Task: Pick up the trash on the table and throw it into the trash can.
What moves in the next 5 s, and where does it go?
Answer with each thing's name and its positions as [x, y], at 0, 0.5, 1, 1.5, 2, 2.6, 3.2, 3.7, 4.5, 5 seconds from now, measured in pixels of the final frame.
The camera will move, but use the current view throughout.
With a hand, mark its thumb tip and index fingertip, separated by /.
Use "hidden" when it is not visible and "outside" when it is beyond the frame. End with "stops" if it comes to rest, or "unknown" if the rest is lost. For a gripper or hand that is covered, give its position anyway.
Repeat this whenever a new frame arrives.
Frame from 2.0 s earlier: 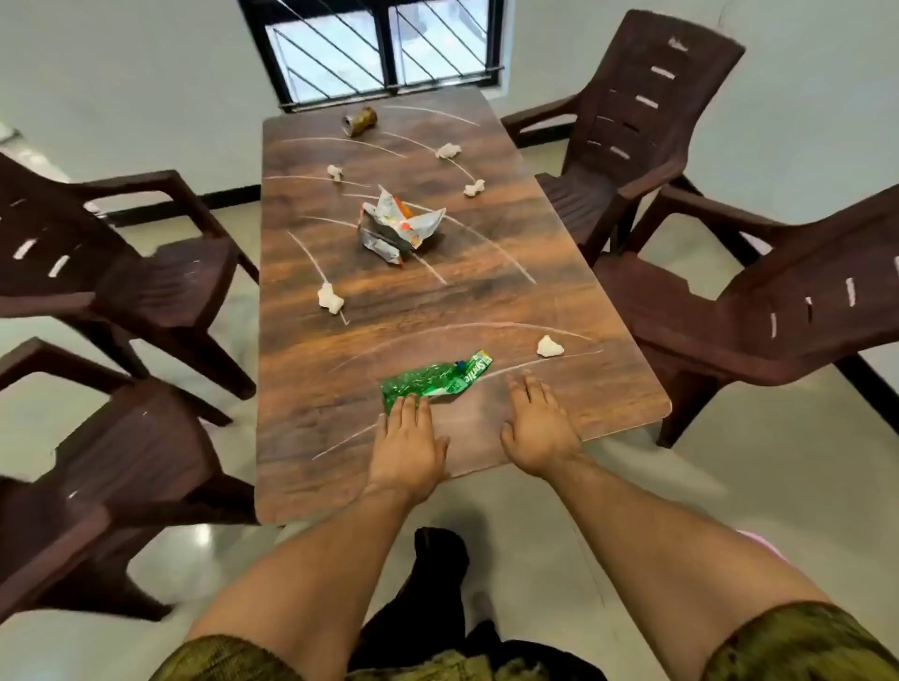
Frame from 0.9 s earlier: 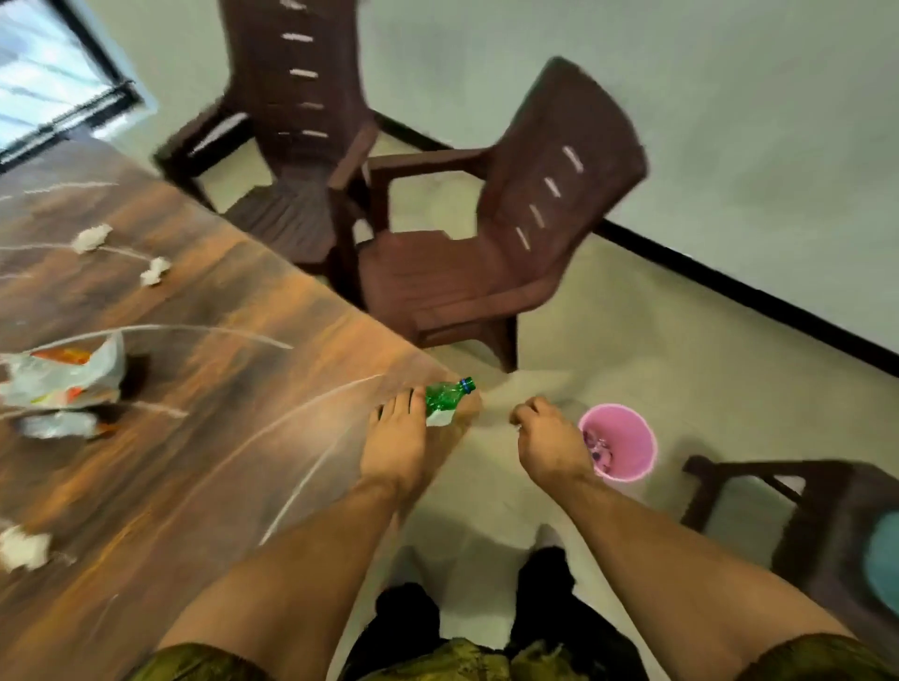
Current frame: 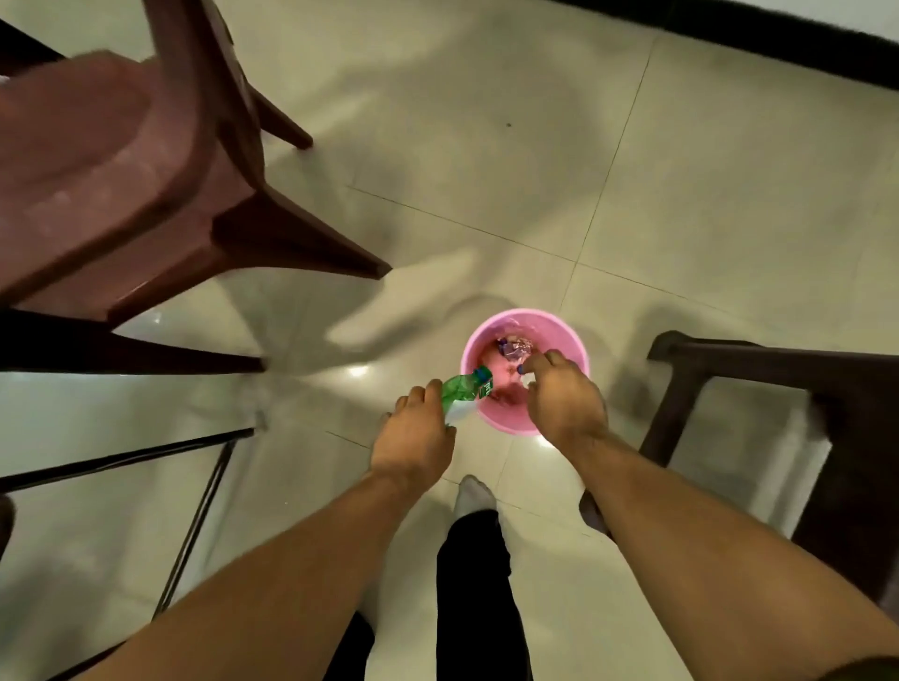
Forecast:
crushed green plastic bottle: [459, 389] [505, 457] [531, 400] [515, 392] stops
left hand: [448, 424]/[439, 385] [522, 400]/[513, 418] [446, 415]/[431, 420] [370, 528]/[346, 461] outside unknown
right hand: [533, 388]/[524, 359] [502, 437]/[508, 427] [524, 391]/[539, 406] [477, 486]/[502, 425] outside unknown

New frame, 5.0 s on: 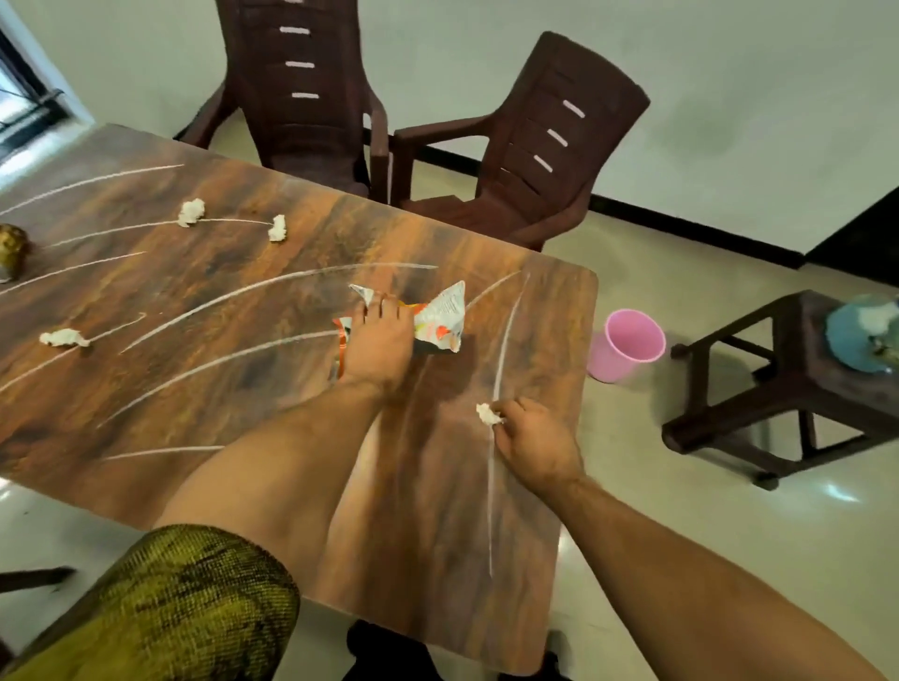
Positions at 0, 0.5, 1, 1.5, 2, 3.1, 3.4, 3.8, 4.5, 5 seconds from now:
crumpled white paper wad: [487, 413] [739, 431] [742, 347] [691, 314] [656, 314] hidden hidden hidden hidden hidden
silver and orange snack bag: [421, 323] [648, 374] [674, 332] [637, 324] [616, 337] [626, 344] stops
left hand: [393, 326]/[395, 308] [656, 392]/[660, 365] [689, 321]/[692, 299] [651, 302]/[648, 289] [627, 315]/[623, 303] [642, 324]/[630, 309] [641, 326]/[631, 312] [664, 320]/[654, 303] [745, 411]/[717, 374] [685, 540]/[645, 491]
right hand: [496, 425]/[491, 412] [761, 441]/[748, 426] [766, 354]/[751, 342] [710, 316]/[696, 308] [664, 325]/[657, 316] [659, 331]/[649, 305] [663, 342]/[647, 319] [679, 321]/[674, 302] [755, 394]/[753, 363] [701, 521]/[686, 469]

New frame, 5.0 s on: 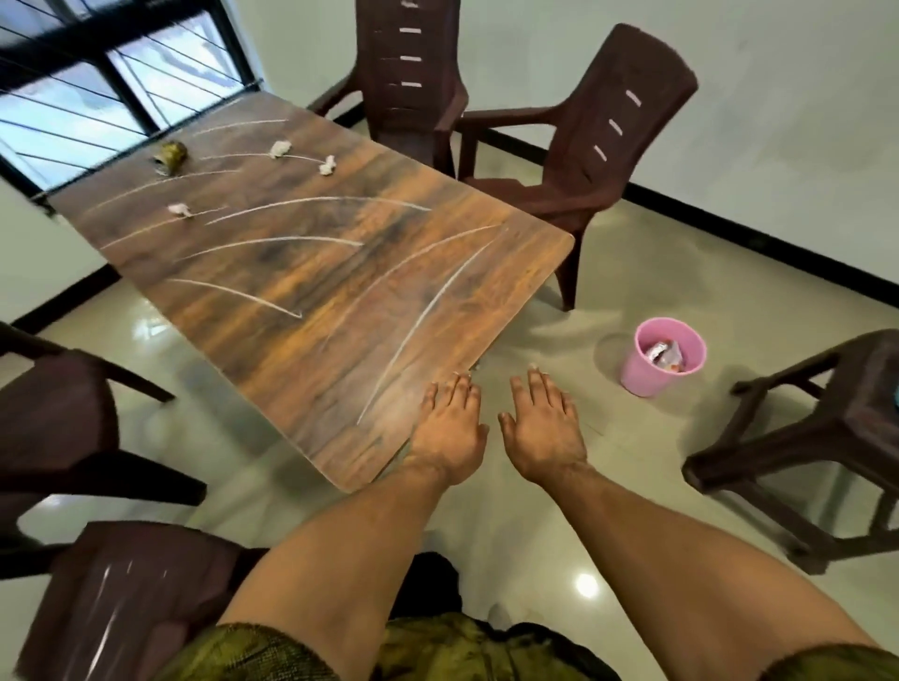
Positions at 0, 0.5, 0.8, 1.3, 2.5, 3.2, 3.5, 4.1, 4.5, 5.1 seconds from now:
gold drink can: [170, 156] [170, 156] [170, 156] [170, 156] [170, 156] [193, 172] [204, 180] [318, 264] [385, 311] [515, 398]
crumpled white paper wad: [180, 211] [180, 211] [180, 211] [180, 211] [169, 206] [200, 212] [225, 213] [339, 300] [388, 344] [530, 447]
left hand: [485, 419]/[473, 377] [307, 373]/[306, 341] [262, 330]/[262, 299] [223, 281]/[225, 253] [157, 168]/[165, 149] [162, 159]/[177, 134] [186, 165]/[201, 133] [286, 257]/[317, 214] [348, 302]/[389, 264] [492, 402]/[534, 354]
right hand: [503, 408]/[517, 371] [328, 370]/[344, 337] [281, 326]/[301, 295] [233, 279]/[254, 251] [161, 196]/[170, 197] [189, 201]/[199, 200] [207, 206]/[221, 203] [318, 302]/[333, 292] [369, 339]/[386, 330] [527, 452]/[549, 429]

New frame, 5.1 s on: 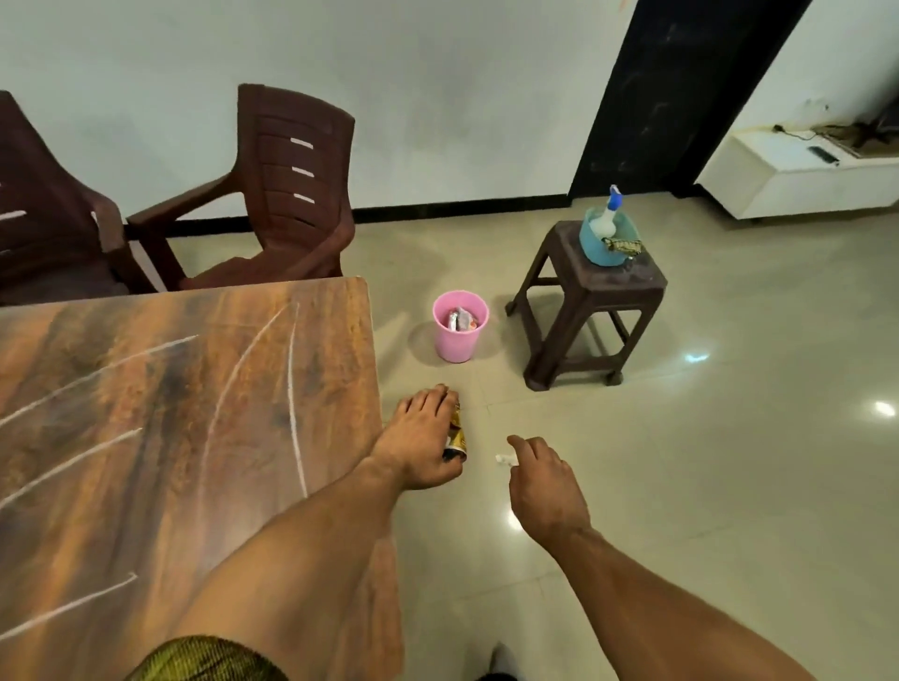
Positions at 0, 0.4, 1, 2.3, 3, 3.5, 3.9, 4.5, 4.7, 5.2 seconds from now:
gold drink can: [455, 435] [473, 390] [460, 310] [464, 324] [452, 327] stops
crumpled white paper wad: [506, 459] [559, 361] [493, 246] hidden hidden hidden hidden hidden hidden hidden
left hand: [463, 454]/[454, 389] [499, 392]/[472, 346] [473, 288]/[451, 265] [462, 295]/[443, 283] [461, 285]/[441, 267] [471, 308]/[442, 292] [450, 469]/[400, 458] outside outside [67, 657]/[6, 637]
right hand: [517, 464]/[511, 433] [560, 384]/[547, 364] [502, 278]/[494, 271] [457, 296]/[461, 300] [467, 272]/[470, 255] [488, 309]/[485, 289] [454, 450]/[433, 417] outside/[252, 619] [227, 664]/[221, 597] [88, 640]/[90, 575]

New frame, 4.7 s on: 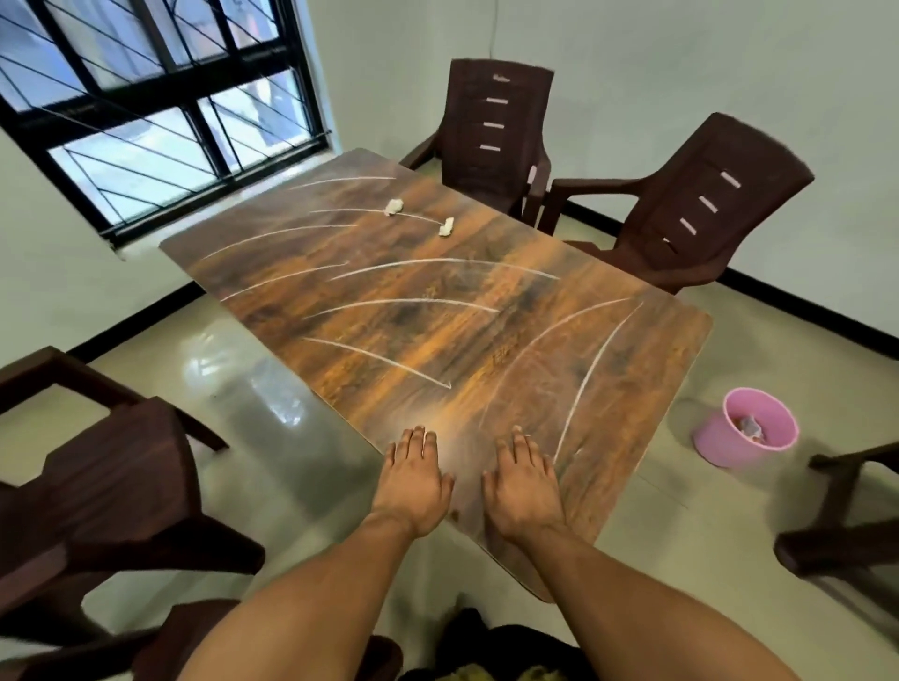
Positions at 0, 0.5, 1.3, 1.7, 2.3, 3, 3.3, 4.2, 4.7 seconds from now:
crumpled white paper wad: [447, 226] [447, 226] [447, 226] [447, 226] [439, 232] [412, 368] [478, 468] [834, 604] outside
left hand: [450, 464]/[429, 425] [429, 387]/[412, 355] [354, 238]/[358, 219] [379, 213]/[385, 200] [388, 212]/[394, 214] [400, 339]/[409, 340] [473, 408]/[483, 413] [773, 543]/[809, 546] [844, 439]/[874, 436]
right hand: [488, 466]/[502, 430] [443, 388]/[458, 359] [365, 241]/[384, 231] [399, 224]/[411, 212] [431, 237]/[432, 236] [403, 363]/[415, 362] [469, 471]/[482, 460] [867, 627]/[833, 581] outside/[897, 462]

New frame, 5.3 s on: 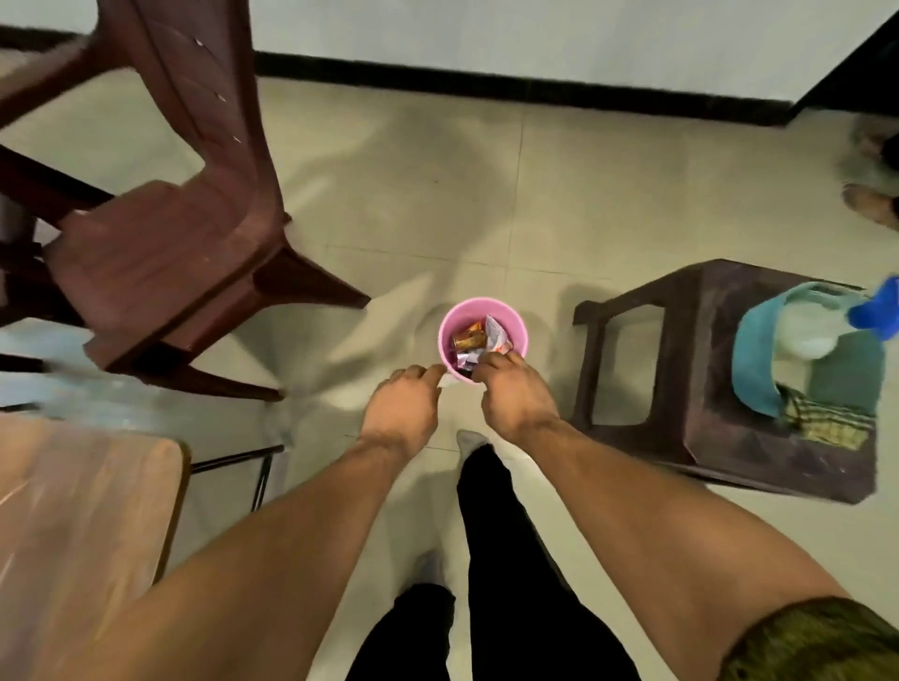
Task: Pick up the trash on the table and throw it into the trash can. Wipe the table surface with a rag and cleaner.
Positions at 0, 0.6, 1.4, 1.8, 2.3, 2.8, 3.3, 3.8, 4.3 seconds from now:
green checkered rag: [826, 420] [826, 420] [826, 420] [826, 420] [826, 420] [826, 420] [826, 420] [826, 420] [800, 408]
left hand: [432, 384]/[441, 359] [459, 355]/[460, 336] [441, 381]/[433, 356] [409, 451]/[394, 403] outside/[328, 677] outside outside [868, 395]/[853, 352] [870, 338]/[853, 300]
right hand: [495, 396]/[472, 371] [469, 346]/[470, 346] [492, 350]/[494, 337] [442, 415]/[450, 377] outside/[421, 657] outside outside [887, 479]/[883, 421] [835, 423]/[817, 390]

